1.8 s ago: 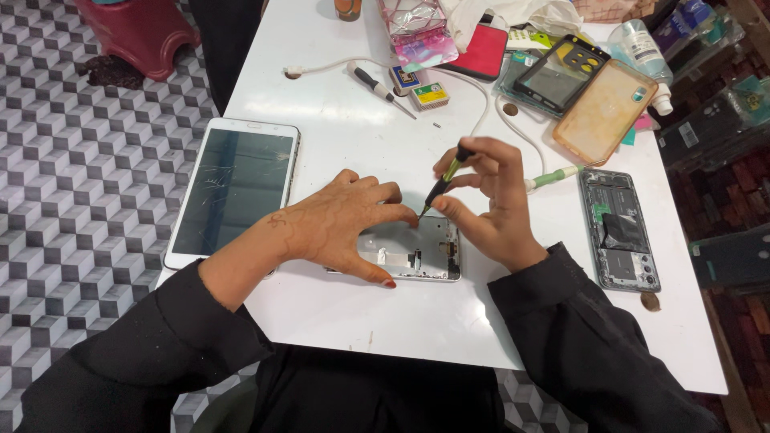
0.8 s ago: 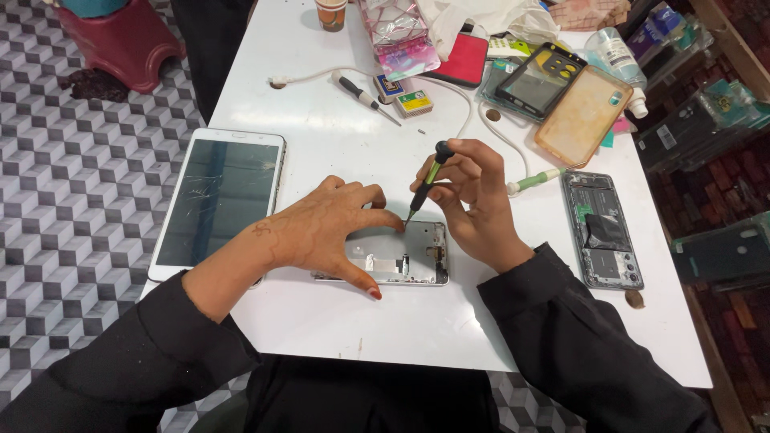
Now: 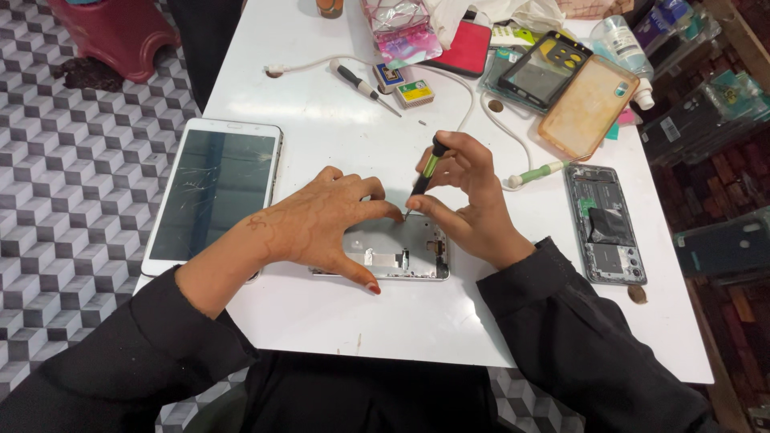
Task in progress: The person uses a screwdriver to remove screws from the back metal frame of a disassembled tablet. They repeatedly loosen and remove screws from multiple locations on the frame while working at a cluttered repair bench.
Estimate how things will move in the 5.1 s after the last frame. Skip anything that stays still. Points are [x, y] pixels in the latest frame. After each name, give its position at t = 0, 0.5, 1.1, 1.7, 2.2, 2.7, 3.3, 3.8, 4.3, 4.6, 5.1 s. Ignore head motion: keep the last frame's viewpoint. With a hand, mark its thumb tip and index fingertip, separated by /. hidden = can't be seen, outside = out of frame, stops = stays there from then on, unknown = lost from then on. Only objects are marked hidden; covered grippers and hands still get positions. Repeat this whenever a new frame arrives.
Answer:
left hand: [371, 299]/[395, 224] [388, 249]/[391, 223] [386, 231]/[392, 219] [393, 231]/[392, 222] [387, 220]/[384, 218] [398, 227]/[392, 222] [359, 172]/[342, 176] [357, 179]/[346, 180] [355, 173]/[350, 168] [377, 185]/[361, 183] [396, 267]/[381, 217]
right hand: [417, 198]/[443, 134] [426, 186]/[452, 139] [421, 185]/[448, 136] [416, 187]/[445, 136] [422, 180]/[465, 135] [427, 184]/[457, 136] [421, 193]/[444, 146] [424, 193]/[436, 152] [424, 196]/[435, 154] [416, 203]/[433, 152] [408, 213]/[429, 133]

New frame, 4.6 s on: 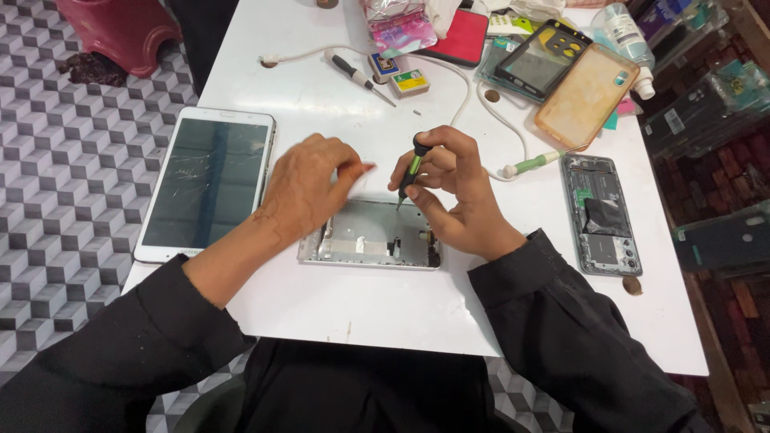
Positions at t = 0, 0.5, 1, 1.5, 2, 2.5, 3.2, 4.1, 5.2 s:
black and green screwdriver: [411, 172] [409, 163] [424, 155] [407, 163] [400, 166] [379, 177] [384, 169] [378, 164] [387, 171]
left hand: [369, 175]/[354, 173] [387, 256]/[374, 207] [384, 257]/[370, 210] [375, 259]/[359, 209] [376, 260]/[360, 208] [376, 259]/[354, 211] [377, 263]/[360, 209] [378, 261]/[371, 200] [367, 261]/[362, 207]
right hand: [407, 192]/[422, 139] [399, 202]/[419, 121] [402, 187]/[448, 109] [390, 195]/[428, 127] [384, 196]/[418, 127] [365, 191]/[382, 138] [377, 190]/[391, 141] [378, 179]/[386, 136] [390, 182]/[404, 143]

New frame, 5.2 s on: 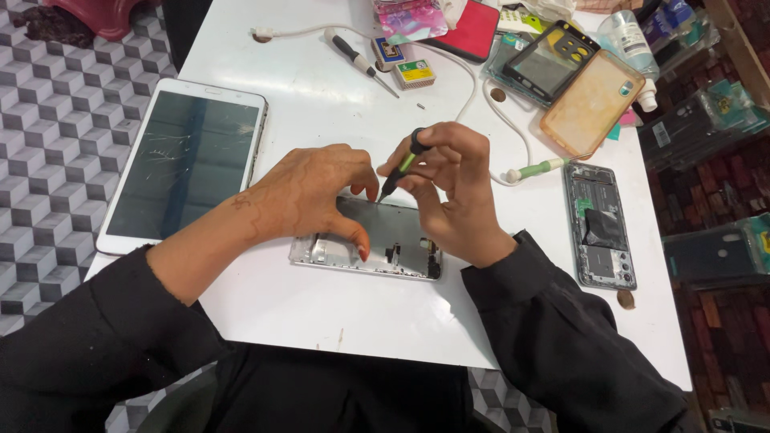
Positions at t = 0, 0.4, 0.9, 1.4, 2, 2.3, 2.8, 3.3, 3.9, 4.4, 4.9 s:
black and green screwdriver: [401, 167] [396, 165] [396, 168] [397, 170] [391, 164] [395, 173] [398, 173] [403, 172] [369, 174] stops
left hand: [368, 261]/[364, 202] [365, 259]/[364, 204] [364, 259]/[365, 205] [365, 258]/[367, 205] [364, 260]/[364, 206] [366, 257]/[368, 205] [374, 226]/[368, 207] [360, 202]/[361, 196] [332, 147]/[337, 147] [324, 137]/[336, 135] [340, 155]/[342, 145]
right hand: [401, 179]/[425, 139] [392, 179]/[414, 132] [394, 180]/[416, 133] [395, 185]/[421, 139] [392, 184]/[409, 136] [398, 186]/[415, 146] [397, 186]/[422, 144] [402, 186]/[432, 141] [368, 188]/[395, 147] stops

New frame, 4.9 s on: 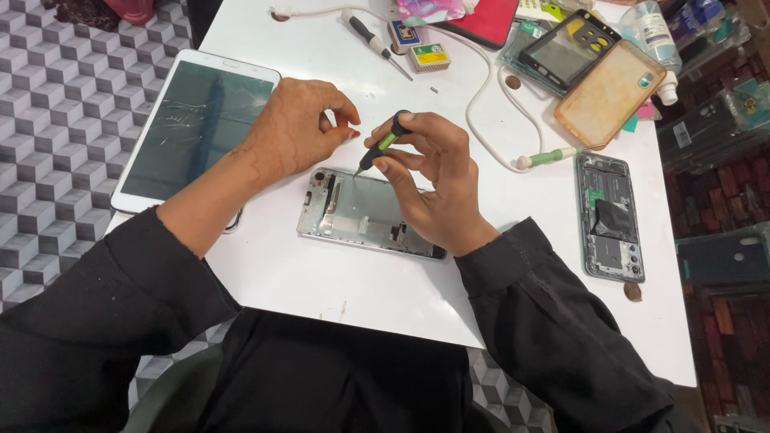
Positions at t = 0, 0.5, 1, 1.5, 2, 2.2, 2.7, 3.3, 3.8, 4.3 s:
left hand: [352, 133]/[354, 123] [359, 146]/[358, 131] [360, 170]/[361, 158] [334, 173]/[356, 170] [329, 171]/[358, 168] [335, 172]/[360, 164] [339, 170]/[364, 159] [339, 223]/[362, 164] [332, 235]/[366, 165] [343, 174]/[365, 171]
right hand: [379, 162]/[404, 118] [373, 160]/[399, 103] [365, 162]/[384, 106] [379, 155]/[393, 100] [385, 146]/[396, 95] [380, 154]/[393, 103] [368, 157]/[382, 108] [380, 150]/[396, 98] [376, 155]/[403, 103] [390, 151]/[411, 110]

